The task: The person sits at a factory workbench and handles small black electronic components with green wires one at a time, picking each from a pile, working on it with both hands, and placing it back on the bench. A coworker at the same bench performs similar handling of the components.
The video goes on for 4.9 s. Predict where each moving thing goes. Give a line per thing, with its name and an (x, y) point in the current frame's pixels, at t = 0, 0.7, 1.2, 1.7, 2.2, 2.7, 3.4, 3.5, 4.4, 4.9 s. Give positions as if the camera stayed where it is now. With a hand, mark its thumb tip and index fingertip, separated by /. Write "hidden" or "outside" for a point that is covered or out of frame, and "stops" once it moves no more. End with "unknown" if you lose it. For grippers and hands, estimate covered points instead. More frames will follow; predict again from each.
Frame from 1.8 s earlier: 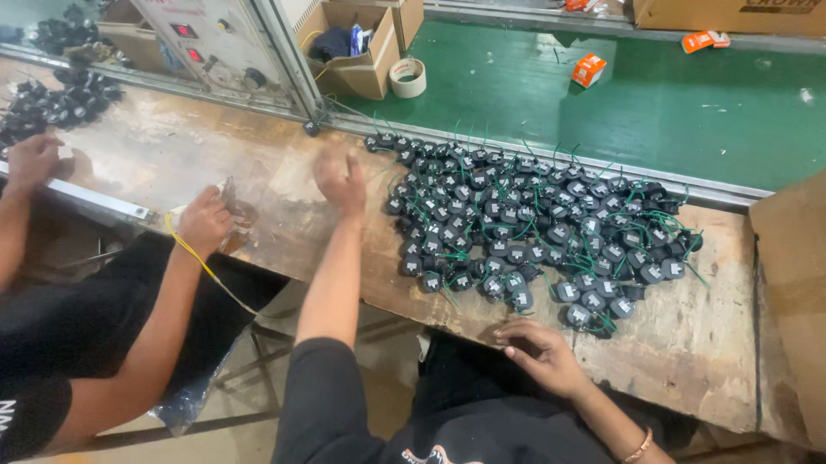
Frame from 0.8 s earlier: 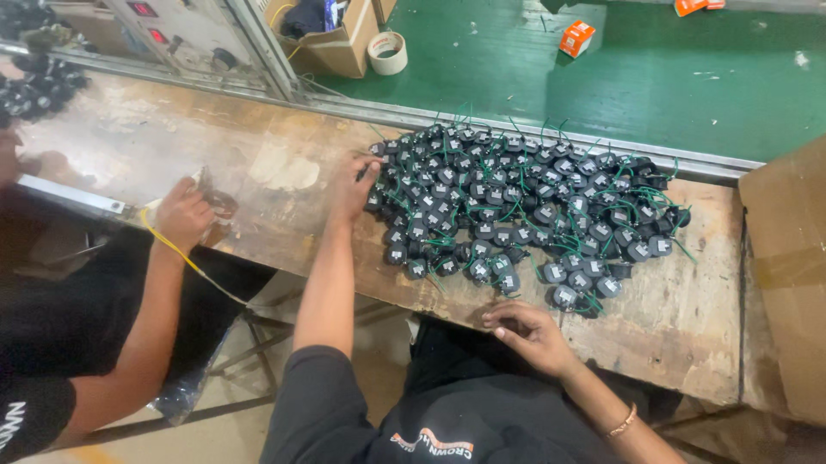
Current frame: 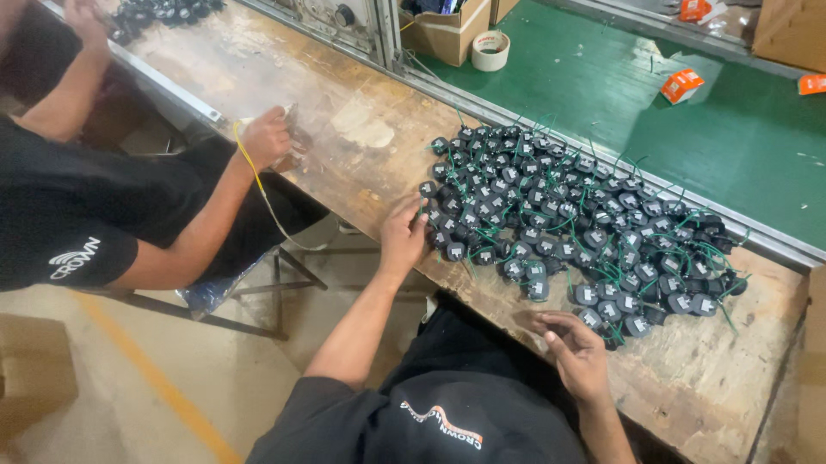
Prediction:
black component with green wire: hidden hidden hidden hidden (439, 237) (438, 244) (414, 242) (455, 278) (533, 362) (540, 365)
left hand: (431, 209)/(428, 187) (438, 200)/(444, 198) (555, 340)/(572, 338) (546, 354)/(537, 333) (518, 308)/(512, 289) (434, 247)/(440, 233) (419, 238)/(420, 234) (452, 269)/(455, 266) (535, 349)/(537, 343) (447, 272)/(459, 259)
right hand: (546, 334)/(542, 317) (538, 340)/(535, 323) (524, 358)/(531, 330) (516, 357)/(546, 298) (515, 352)/(537, 302) (515, 354)/(534, 307) (521, 353)/(530, 320) (521, 355)/(534, 316) (515, 370)/(529, 341) (527, 365)/(520, 343)

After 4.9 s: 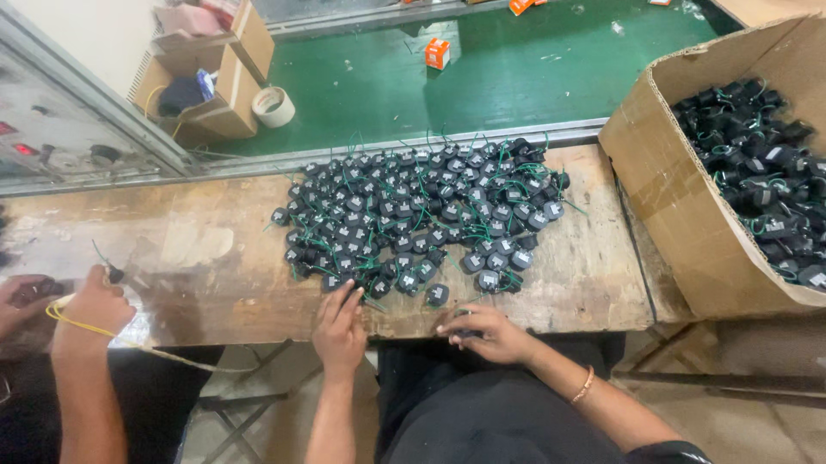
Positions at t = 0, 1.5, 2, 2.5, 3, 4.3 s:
black component with green wire: (467, 333) (469, 317) (468, 312) (473, 323) hidden hidden
black component with green wire: (333, 282) hidden (378, 334) (457, 325) (479, 325) (473, 325)
left hand: (353, 308)/(353, 291) (288, 291)/(285, 288) (369, 311)/(367, 308) (452, 331)/(449, 323) (304, 305)/(296, 301) (324, 294)/(314, 280)
right hand: (460, 339)/(442, 326) (454, 324)/(446, 319) (455, 333)/(446, 298) (447, 342)/(446, 321) (450, 345)/(463, 328) (449, 343)/(449, 325)

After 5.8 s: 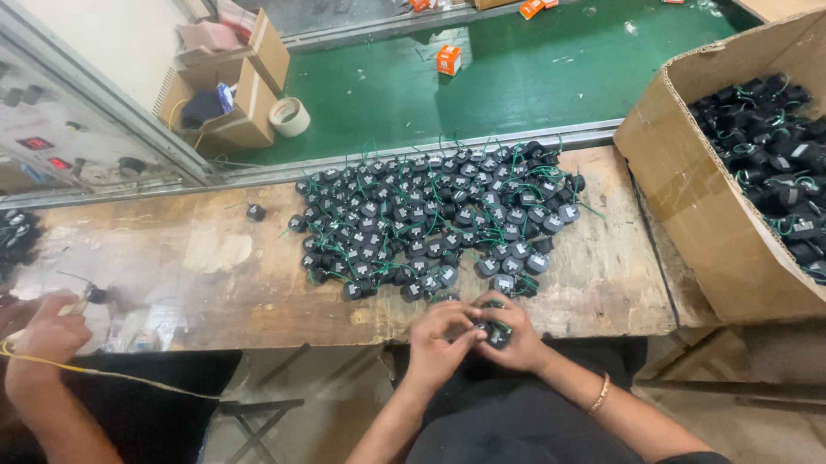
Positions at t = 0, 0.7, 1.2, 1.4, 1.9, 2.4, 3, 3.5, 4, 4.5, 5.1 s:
black component with green wire: (498, 335) (529, 304) (763, 149) hidden hidden hidden hidden hidden hidden hidden hidden
black component with green wire: (481, 331) (512, 298) (739, 159) hidden hidden hidden hidden hidden hidden hidden hidden
black component with green wire: (354, 290) (354, 290) (353, 296) (352, 298) (351, 304) (360, 295) (470, 324) (469, 336) stops
left hand: (479, 335)/(469, 329) (337, 300)/(330, 293) (365, 294)/(357, 287) (366, 292)/(358, 281) (347, 297)/(330, 285) (360, 305)/(359, 305) (460, 329)/(459, 321) (432, 331)/(420, 323) (194, 317)/(198, 309) (105, 337)/(112, 341) (81, 330)/(89, 332)
right hand: (472, 346)/(471, 316) (510, 314)/(503, 285) (784, 165)/outside (776, 152)/outside (457, 352)/(448, 343) (466, 332)/(454, 312) (465, 340)/(461, 323) (460, 352)/(455, 332) (458, 356)/(453, 339) stops

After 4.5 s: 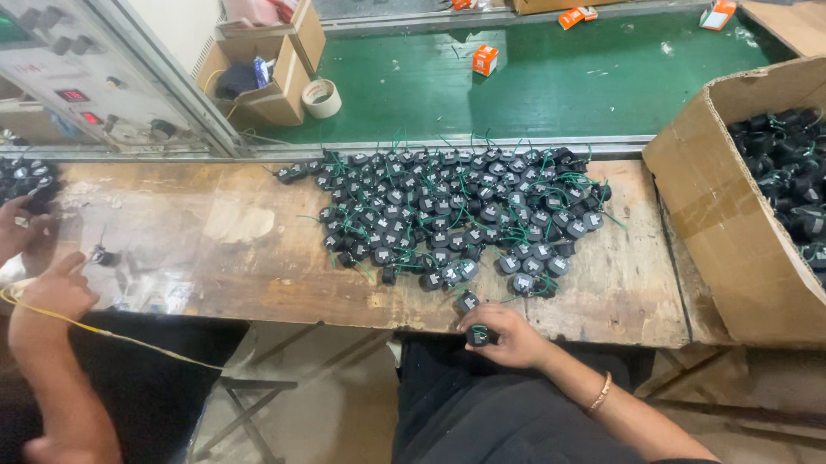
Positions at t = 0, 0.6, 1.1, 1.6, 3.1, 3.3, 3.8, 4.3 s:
black component with green wire: (388, 275) (388, 275) (388, 275) (388, 275) hidden hidden (408, 290) (495, 320)
left hand: (135, 292)/(141, 296) (113, 283)/(119, 286) (145, 272)/(149, 274) (133, 276)/(140, 278) (436, 294)/(419, 264) (443, 292)/(421, 263) (425, 282)/(409, 272) (478, 308)/(488, 302)
right hand: (469, 348)/(466, 331) (468, 348)/(465, 331) (468, 345)/(465, 328) (468, 345)/(465, 328) (481, 336)/(467, 326) (483, 341)/(470, 331) (486, 343)/(475, 329) (482, 337)/(475, 295)

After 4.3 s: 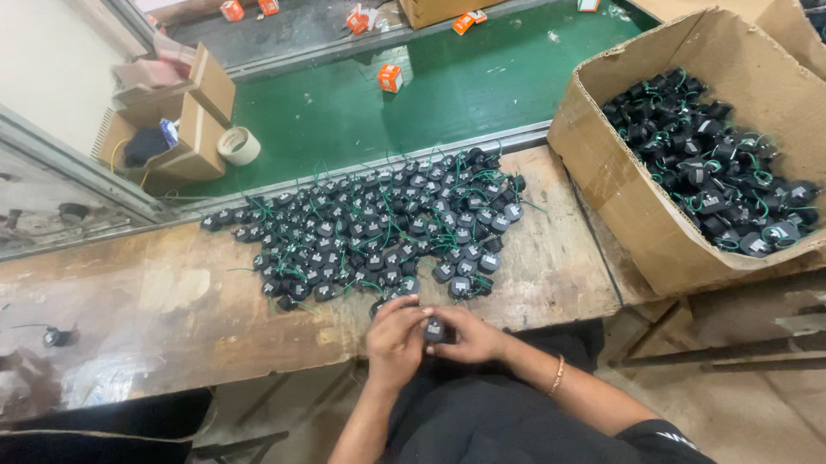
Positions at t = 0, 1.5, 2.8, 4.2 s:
black component with green wire: (435, 330) (434, 331) (442, 326) (453, 319)
left hand: (417, 322)/(424, 314) (355, 312)/(345, 296) (419, 318)/(415, 306) (389, 293)/(379, 278)
right hand: (432, 348)/(418, 308) (428, 345)/(424, 331) (431, 344)/(422, 319) (436, 334)/(441, 318)

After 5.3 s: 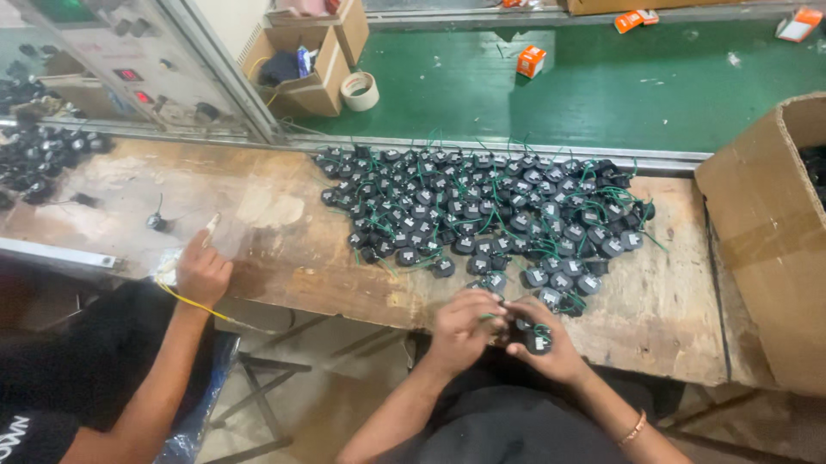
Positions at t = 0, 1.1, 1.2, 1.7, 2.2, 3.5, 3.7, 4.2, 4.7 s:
black component with green wire: (538, 340) (557, 321) (555, 316) (557, 320) (554, 327) (558, 316) (551, 327) (551, 336) (558, 326)
black component with green wire: (497, 327) (538, 308) (537, 302) (541, 307) (537, 311) (549, 298) (540, 307) (538, 318) (543, 310)
black component with green wire: (443, 267) (443, 267) (445, 266) (427, 290) (517, 327) (522, 304) (522, 316) (518, 322) (514, 313)
black component with green wire: hidden (477, 294) (477, 294) (477, 294) (477, 294) (461, 299) (512, 334) (508, 341) (518, 337)
left hand: (496, 320)/(496, 314) (451, 287)/(440, 268) (460, 288)/(449, 265) (439, 290)/(428, 274) (506, 321)/(508, 314) (455, 301)/(459, 286) (507, 317)/(515, 307) (510, 339)/(492, 325) (463, 300)/(462, 272)
right hand: (507, 352)/(508, 311) (537, 326)/(526, 303) (542, 318)/(526, 294) (537, 326)/(529, 295) (529, 331)/(523, 305) (543, 322)/(533, 286) (526, 336)/(523, 296) (517, 349)/(522, 312) (535, 335)/(527, 299)

